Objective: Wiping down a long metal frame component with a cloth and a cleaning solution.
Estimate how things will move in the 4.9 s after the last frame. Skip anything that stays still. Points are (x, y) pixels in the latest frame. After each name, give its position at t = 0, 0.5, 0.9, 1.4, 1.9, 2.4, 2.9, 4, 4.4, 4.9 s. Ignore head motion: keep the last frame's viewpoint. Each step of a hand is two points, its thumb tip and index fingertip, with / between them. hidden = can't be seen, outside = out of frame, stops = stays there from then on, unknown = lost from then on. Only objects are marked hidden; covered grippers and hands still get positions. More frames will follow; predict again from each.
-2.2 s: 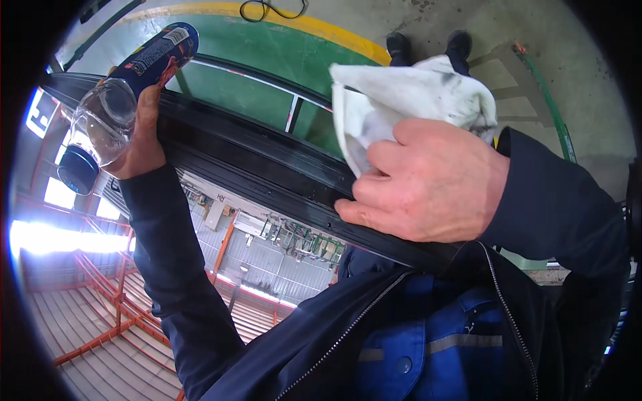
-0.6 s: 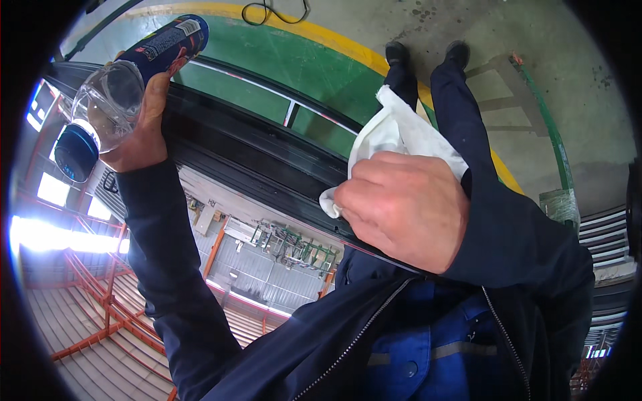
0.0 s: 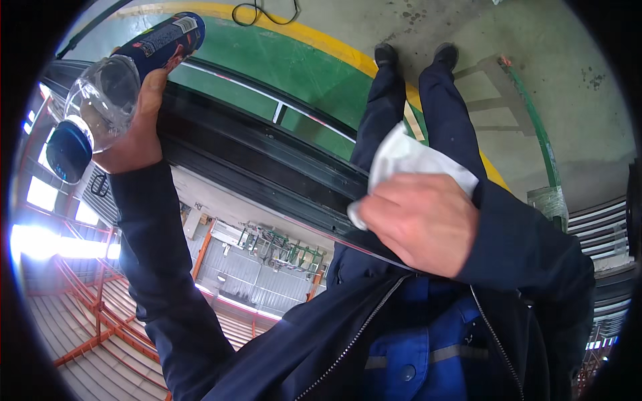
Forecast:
clear plastic bottle with blue cap and label: (124, 80) (132, 69) (135, 64) (133, 60) (126, 67) (129, 61) (122, 66) stops
white wiping cloth: (411, 165) (386, 125) (410, 149) (379, 117) (404, 147) (390, 125) (379, 100) (409, 148) (413, 186) (400, 232)
left hand: (160, 66)/(121, 55) (171, 60)/(119, 45) (160, 61)/(120, 55) (161, 60)/(120, 50) (161, 62)/(112, 48) (159, 70)/(108, 55) (162, 43)/(112, 30) unknown
right hand: (374, 219)/(376, 212) (355, 186)/(354, 182) (388, 197)/(363, 176) (363, 180)/(319, 158) (382, 195)/(342, 168) (369, 182)/(323, 159) (354, 171)/(323, 147) (388, 208)/(351, 188) (376, 253)/(359, 226) (377, 218)/(373, 201)

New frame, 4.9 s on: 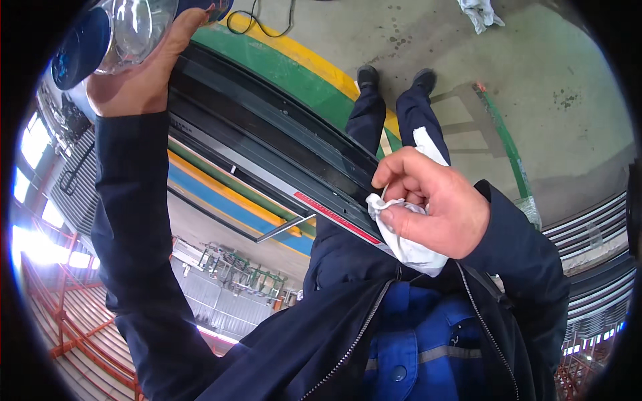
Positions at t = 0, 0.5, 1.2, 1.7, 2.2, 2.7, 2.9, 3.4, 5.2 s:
clear plastic bottle with blue cap and label: (145, 18) (143, 28) (141, 43) (137, 46) (140, 46) (161, 21) (140, 32) (153, 19) (166, 13)
white wiping cloth: (409, 226) (409, 241) (401, 241) (401, 237) (396, 194) (406, 167) (414, 180) (400, 164) (455, 145)
right hand: (388, 213)/(383, 198) (388, 226)/(386, 215) (382, 219)/(400, 212) (382, 225)/(387, 215) (375, 210)/(376, 201) (378, 210)/(379, 202) (381, 217)/(385, 212) (373, 211)/(379, 206) (448, 121)/(452, 108)

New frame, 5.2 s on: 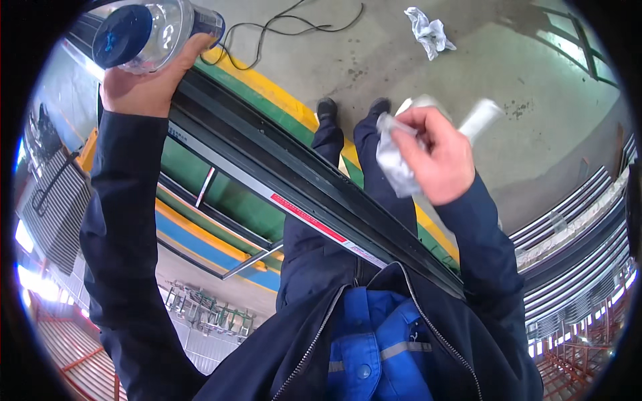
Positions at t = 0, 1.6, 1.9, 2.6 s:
white wiping cloth: (406, 155) (394, 201) (394, 188) (387, 183)
left hand: (131, 30)/(157, 14) (220, 29)/outside (220, 31)/outside (216, 29)/outside
right hand: (399, 136)/(402, 125) (382, 196)/(394, 193) (376, 191)/(388, 190) (369, 184)/(382, 185)

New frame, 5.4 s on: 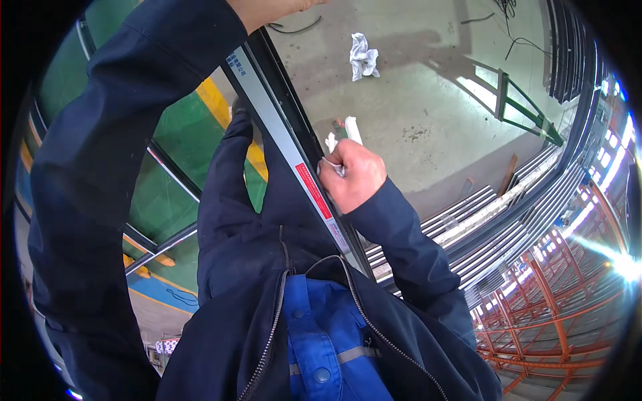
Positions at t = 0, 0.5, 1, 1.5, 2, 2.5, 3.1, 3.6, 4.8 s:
white wiping cloth: (339, 155) (342, 153) (322, 99) (328, 96) (337, 98) (306, 36) (354, 186) (350, 200) (351, 174)
right hand: (327, 165)/(338, 167) (327, 157)/(335, 157) (307, 113)/(316, 114) (308, 109)/(316, 109) (336, 66)/(340, 68) (285, 47)/(296, 42) (361, 156)/(361, 149) (342, 183)/(340, 176) (337, 182)/(341, 170)

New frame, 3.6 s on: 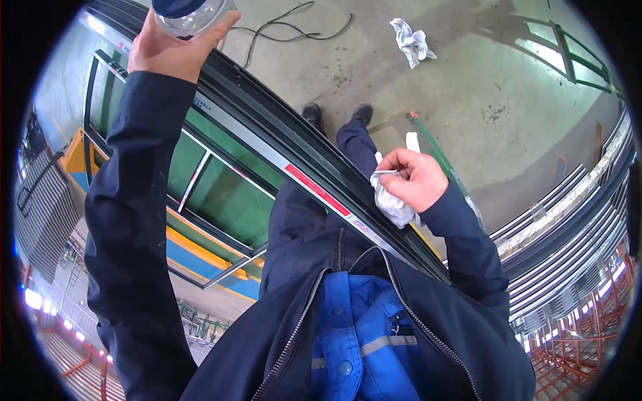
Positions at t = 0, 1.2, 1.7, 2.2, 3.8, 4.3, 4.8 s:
clear plastic bottle with blue cap and label: (193, 14) hidden hidden hidden hidden hidden (236, 14)
white wiping cloth: (394, 195) (387, 168) (382, 176) (382, 173) (374, 147) (380, 153) (359, 123)
left hand: (231, 20)/outside (242, 13)/outside (248, 12)/outside unknown
right hand: (382, 179)/(380, 171) (375, 178)/(375, 166) (371, 174)/(379, 166) (373, 176)/(375, 167) (362, 162)/(371, 160) (364, 165)/(370, 166) (343, 135)/(349, 136)

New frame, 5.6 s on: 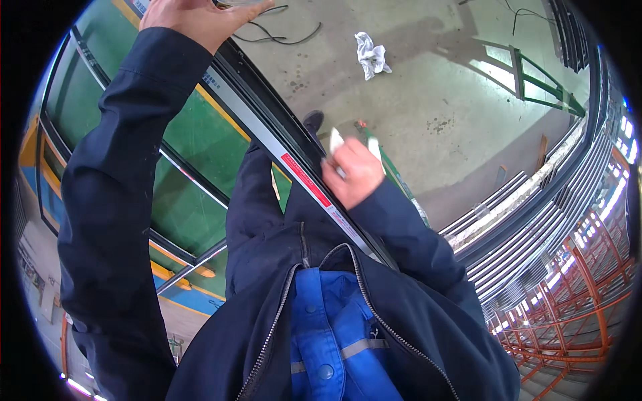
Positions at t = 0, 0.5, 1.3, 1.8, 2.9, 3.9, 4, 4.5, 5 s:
white wiping cloth: (344, 155) (314, 102) (307, 102) (320, 65) (402, 138) (324, 145) (320, 142) (323, 142) (334, 133)
left hand: (265, 1)/outside outside (261, 5)/outside outside outside (224, 4)/outside (224, 5)/outside (211, 4)/outside (211, 5)/outside
right hand: (327, 161)/(337, 165) (291, 116)/(301, 113) (289, 123)/(301, 121) (332, 28)/(334, 34) (410, 142)/(393, 113) (322, 191)/(317, 184) (322, 192)/(315, 183) (326, 192)/(321, 182) (343, 161)/(333, 146)

